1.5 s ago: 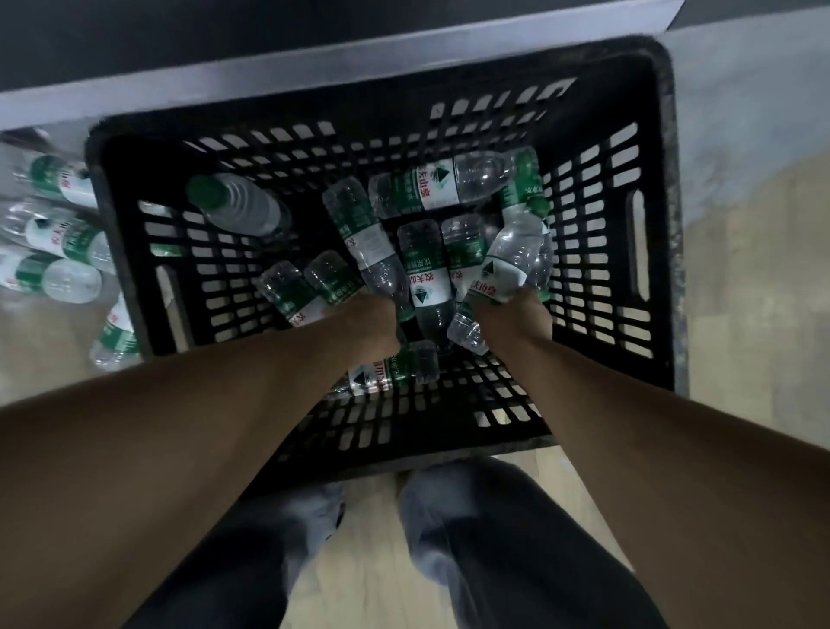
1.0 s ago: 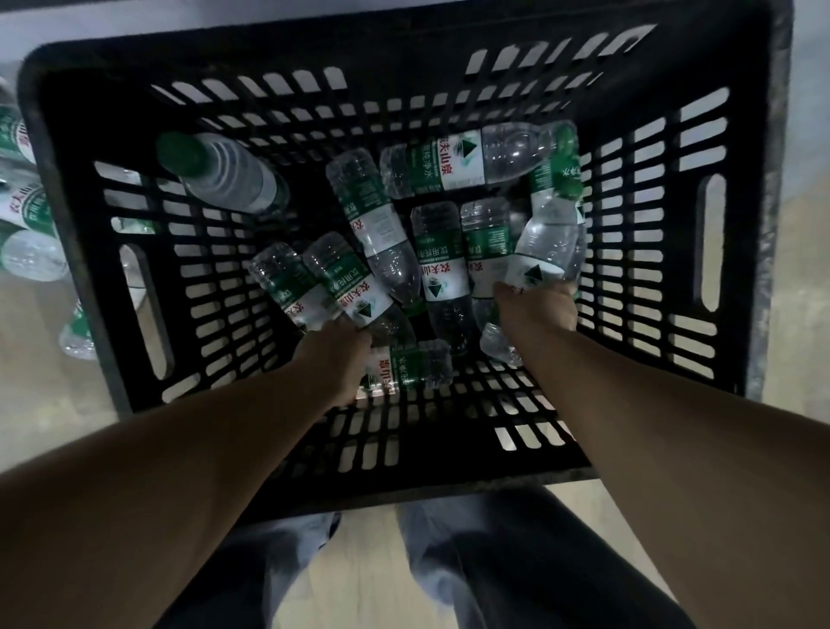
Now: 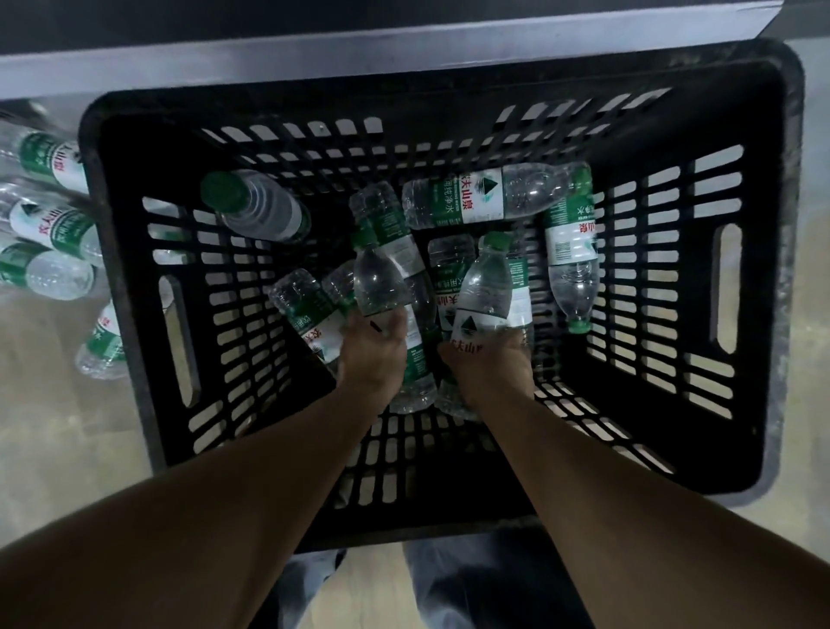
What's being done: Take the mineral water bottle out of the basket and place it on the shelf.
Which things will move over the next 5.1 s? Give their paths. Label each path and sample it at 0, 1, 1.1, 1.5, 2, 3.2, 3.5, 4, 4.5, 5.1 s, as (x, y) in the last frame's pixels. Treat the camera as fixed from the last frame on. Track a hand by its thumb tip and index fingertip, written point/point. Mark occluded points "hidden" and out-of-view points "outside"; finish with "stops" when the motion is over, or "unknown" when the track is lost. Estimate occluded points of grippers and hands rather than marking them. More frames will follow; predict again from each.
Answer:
green-capped water bottle: (479, 327) (646, 557) hidden hidden hidden hidden hidden hidden hidden hidden
green-capped water bottle: (390, 324) (262, 445) hidden hidden hidden hidden hidden hidden hidden hidden
left hand: (396, 310)/(376, 310) (404, 484)/(226, 402) outside/(56, 426) unknown
right hand: (441, 343)/(501, 336) (486, 556)/(567, 480) unknown

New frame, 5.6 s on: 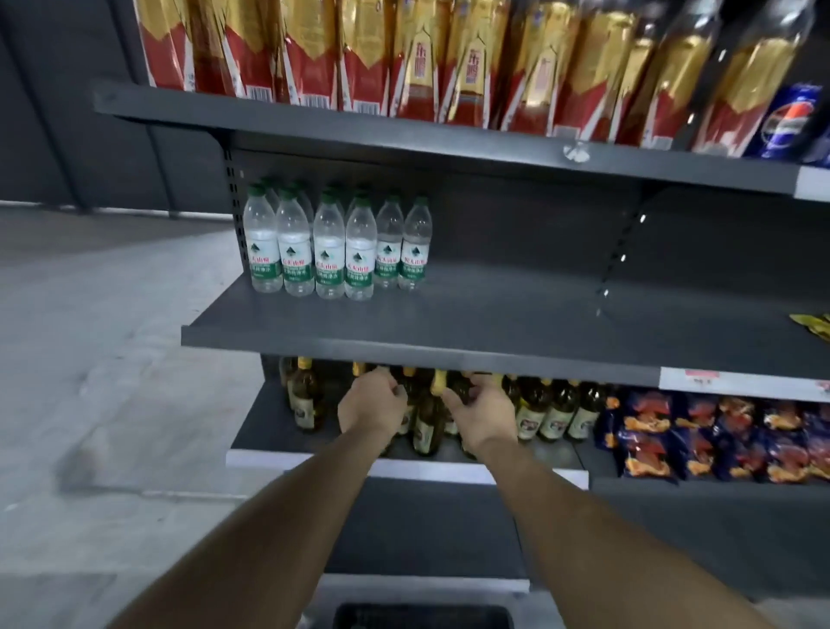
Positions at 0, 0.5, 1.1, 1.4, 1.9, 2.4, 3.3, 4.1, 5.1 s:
left hand: (399, 382)/(398, 391) (436, 495)/(421, 481) (418, 566)/(407, 560) (414, 598)/(408, 601) outside outside outside outside outside
right hand: (444, 388)/(470, 379) (457, 498)/(484, 488) (446, 553)/(468, 547) (452, 605)/(469, 595) outside outside outside outside outside

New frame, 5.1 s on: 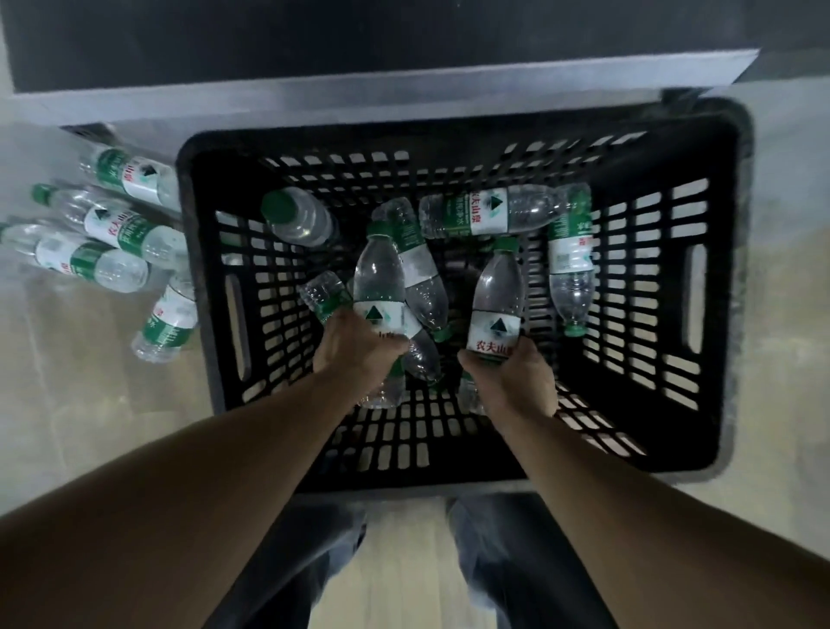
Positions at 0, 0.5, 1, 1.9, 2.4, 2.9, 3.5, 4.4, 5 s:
green-capped water bottle: (379, 315) (293, 329) hidden hidden hidden hidden hidden hidden hidden
green-capped water bottle: (494, 326) (514, 345) hidden hidden hidden hidden hidden hidden hidden
left hand: (410, 343)/(373, 329) (366, 383)/(262, 338) unknown
right hand: (464, 348)/(509, 347) (443, 377)/(521, 376) unknown

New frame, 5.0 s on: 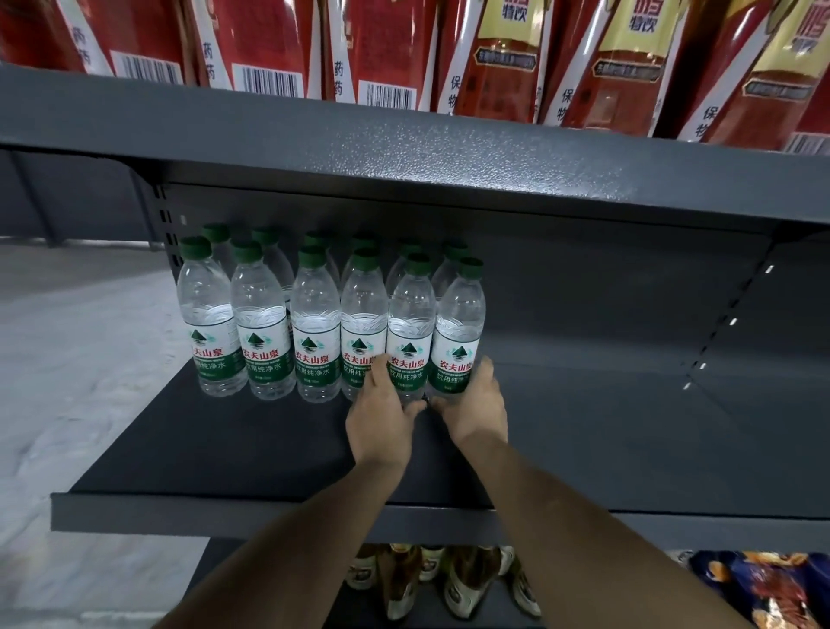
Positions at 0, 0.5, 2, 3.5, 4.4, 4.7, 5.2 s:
left hand: (423, 402)/(386, 357) (427, 455)/(421, 461) outside outside outside outside outside
right hand: (433, 397)/(475, 361) (478, 442)/(508, 408) outside outside outside outside outside

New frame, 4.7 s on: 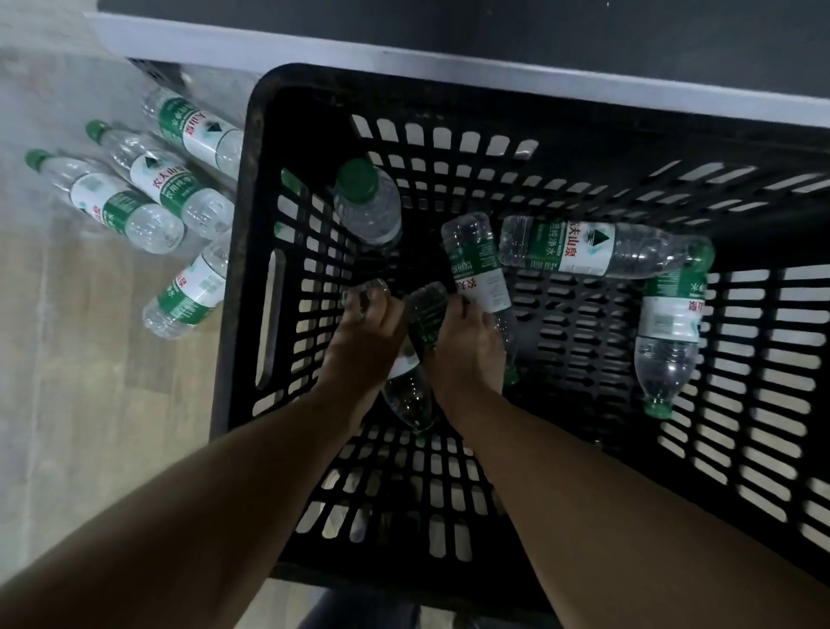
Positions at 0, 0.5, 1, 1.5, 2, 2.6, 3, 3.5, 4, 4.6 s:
green-capped water bottle: (396, 357) (395, 356) (410, 365) (434, 353) (433, 351) (485, 379) (493, 455) hidden hidden hidden
green-capped water bottle: (438, 335) (482, 333) (575, 384) (586, 367) (573, 370) (587, 386) (739, 421) hidden hidden hidden
left hand: (397, 348)/(393, 307) (400, 320)/(391, 320) (424, 393)/(366, 378) (452, 383)/(406, 357) (465, 385)/(401, 352) (498, 421)/(498, 410) (606, 503)/(505, 453) unknown
right hand: (446, 328)/(464, 289) (448, 343)/(503, 303) (617, 393)/(592, 409) (555, 406)/(609, 432) (539, 386)/(589, 396) (540, 405)/(584, 406) (637, 490)/(736, 442) unknown

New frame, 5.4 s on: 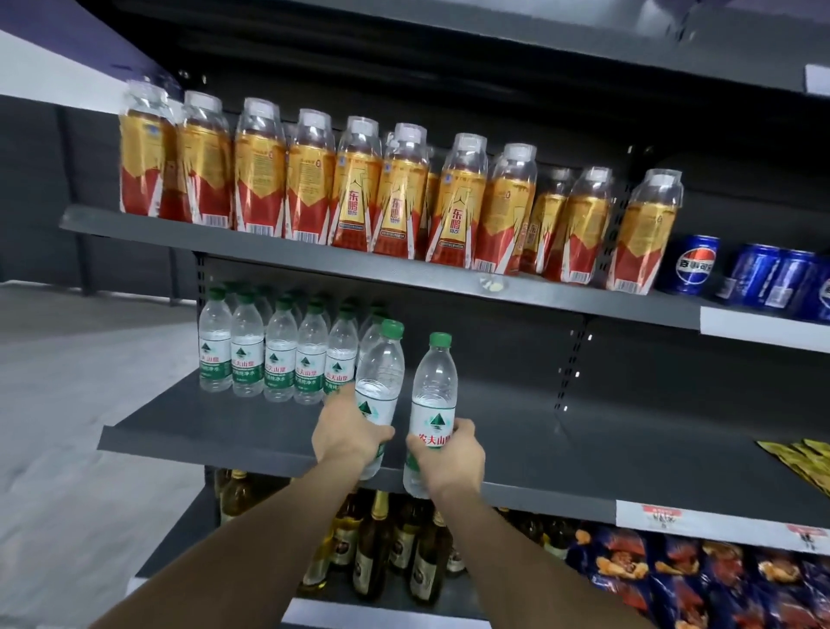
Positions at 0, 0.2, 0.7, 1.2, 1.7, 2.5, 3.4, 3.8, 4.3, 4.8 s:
green-capped water bottle: (376, 399) (391, 389) (410, 373) (412, 369) (408, 360) (404, 359) (402, 324) stops
green-capped water bottle: (432, 415) (441, 393) (450, 377) (455, 383) (445, 376) (436, 373) (400, 367) stops
left hand: (395, 426)/(368, 396) (410, 411)/(377, 381) (427, 392)/(401, 372) (426, 384)/(393, 362) (417, 379)/(393, 359) (404, 399)/(403, 389) (390, 397)/(383, 397) (370, 408)/(371, 410) (346, 445)/(348, 448) (347, 521)/(349, 521)
right hand: (411, 435)/(443, 426) (423, 411)/(447, 402) (437, 394)/(455, 388) (442, 402)/(461, 396) (428, 395)/(451, 391) (418, 399)/(440, 387) (388, 401)/(405, 383) (386, 401)/(425, 380) (392, 432)/(420, 421) (382, 509)/(401, 499)

